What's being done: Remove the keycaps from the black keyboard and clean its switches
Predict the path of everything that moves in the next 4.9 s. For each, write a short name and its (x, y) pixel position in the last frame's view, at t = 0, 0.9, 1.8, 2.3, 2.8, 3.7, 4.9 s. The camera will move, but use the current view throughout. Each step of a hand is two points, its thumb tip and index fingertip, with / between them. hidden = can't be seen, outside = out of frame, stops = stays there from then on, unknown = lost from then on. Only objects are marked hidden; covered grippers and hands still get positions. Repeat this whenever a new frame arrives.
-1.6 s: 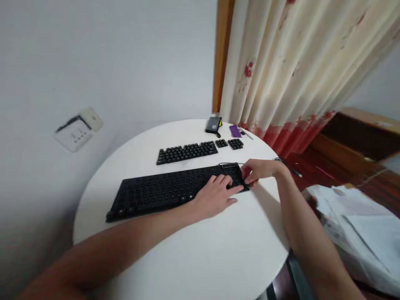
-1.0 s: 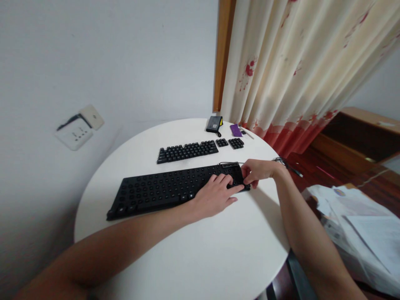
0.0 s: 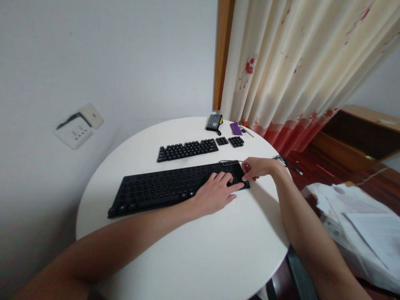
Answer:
black keyboard: (182, 185) (182, 185) (182, 185) (182, 185) (182, 185) (185, 184) (206, 180)
left hand: (236, 196)/(243, 185) (236, 196)/(243, 184) (236, 196)/(243, 182) (235, 196)/(243, 184) (235, 195)/(242, 184) (220, 173)/(223, 167) (148, 176)/(145, 171)
right hand: (244, 181)/(248, 176) (243, 181)/(246, 175) (237, 176)/(245, 173) (244, 186)/(247, 175) (241, 182)/(247, 175) (233, 167)/(244, 173) (241, 159)/(251, 166)

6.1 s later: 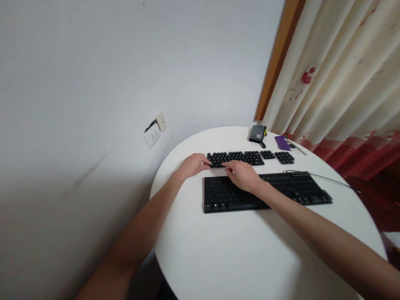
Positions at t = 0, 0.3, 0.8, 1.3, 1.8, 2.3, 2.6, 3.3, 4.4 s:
wide black keycap: (211, 166) (209, 166) (210, 170) (209, 170) (211, 189) (212, 193) hidden hidden (210, 197)
black keycap: (217, 166) (216, 165) (215, 170) (216, 168) (225, 184) stops
left hand: (209, 167)/(212, 164) (208, 168)/(211, 165) (207, 170)/(208, 170) (207, 171)/(209, 171) (211, 195)/(217, 192) (209, 199)/(216, 198) (208, 200)/(216, 199) (209, 199)/(215, 198) (213, 198)/(215, 197)
right hand: (227, 169)/(222, 166) (221, 165)/(219, 167) (216, 170)/(215, 170) (218, 170)/(216, 168) (227, 189)/(223, 185) stops

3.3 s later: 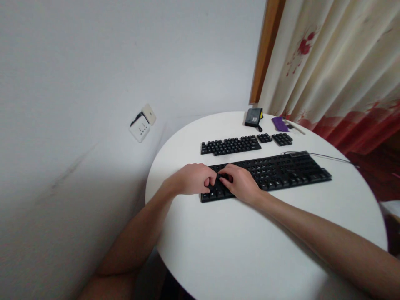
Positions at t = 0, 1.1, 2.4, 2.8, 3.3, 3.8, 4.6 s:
black keycap: (219, 174) (219, 174) (220, 175) (220, 174) (220, 174) (216, 183) (215, 187)
right hand: (222, 179)/(218, 177) (222, 179)/(219, 176) (222, 179)/(219, 176) (222, 179)/(219, 176) (222, 179)/(219, 176) (220, 186)/(215, 183) (221, 189)/(216, 187)

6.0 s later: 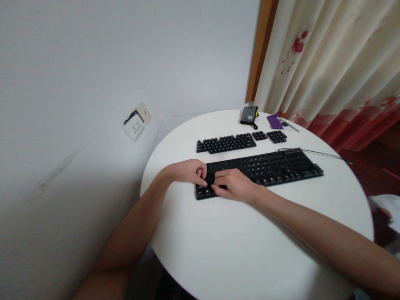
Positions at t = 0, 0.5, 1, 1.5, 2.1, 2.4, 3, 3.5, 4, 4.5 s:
black keycap: hidden (210, 152) (210, 152) (211, 152) (214, 155) (214, 156) (216, 157) (216, 163) (217, 172) (219, 181)
black keycap: hidden (214, 151) (214, 151) (215, 151) (218, 156) (218, 156) (222, 158) (222, 164) (224, 161) (225, 161)
left hand: (206, 186)/(203, 181) (206, 187)/(203, 181) (209, 159)/(207, 162) (216, 156)/(217, 150) (213, 157)/(218, 153) (217, 159)/(220, 156) (218, 160)/(221, 157) (223, 167)/(224, 165) (216, 175)/(217, 173) (217, 184)/(220, 182)
right hand: (214, 188)/(221, 192) (215, 188)/(219, 192) (215, 185)/(215, 190) (215, 184)/(216, 189) (214, 184)/(217, 189) (214, 184)/(217, 189) (226, 161)/(225, 159) (224, 168)/(224, 167) (227, 163)/(222, 161) (227, 164)/(222, 162)

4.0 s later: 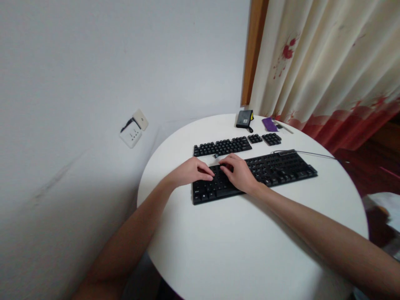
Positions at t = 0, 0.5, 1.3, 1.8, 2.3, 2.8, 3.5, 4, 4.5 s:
black keycap: (213, 177) (216, 185) (216, 187) (216, 187) (215, 187) (215, 188) (214, 187) hidden hidden
black keycap: (220, 165) (221, 165) (220, 166) (220, 166) (220, 166) (220, 166) (219, 167) (218, 181) (218, 186)
left hand: (212, 180)/(214, 178) (214, 189)/(217, 187) (215, 189)/(217, 188) (216, 187)/(217, 188) (217, 188)/(214, 188) (217, 189)/(214, 188) (216, 185)/(213, 185) (215, 189)/(213, 187) (215, 189)/(213, 187)
right hand: (223, 167)/(219, 165) (223, 168)/(218, 166) (222, 168)/(219, 167) (222, 169)/(218, 168) (222, 169)/(217, 168) (221, 170)/(217, 169) (220, 172)/(216, 166) (219, 183)/(219, 184) (220, 188)/(220, 187)

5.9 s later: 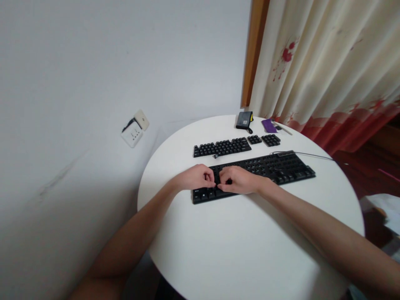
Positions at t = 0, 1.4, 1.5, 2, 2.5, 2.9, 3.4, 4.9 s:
black keycap: (216, 156) (215, 155) (215, 156) (215, 157) (211, 155) (212, 157) (213, 158) (227, 183)
black keycap: (221, 154) (221, 154) (221, 154) (220, 157) (223, 159) (234, 157) (240, 163) (234, 169)
left hand: (214, 186)/(212, 186) (212, 160)/(217, 156) (214, 160)/(217, 155) (215, 162)/(217, 157) (211, 159)/(215, 154) (212, 160)/(216, 157) (212, 160)/(216, 157) (226, 185)/(229, 184)
right hand: (220, 187)/(228, 191) (224, 163)/(219, 160) (226, 159)/(221, 153) (223, 157)/(218, 157) (223, 159)/(222, 160) (235, 157)/(232, 157) (243, 164)/(240, 162) (237, 171)/(233, 169)

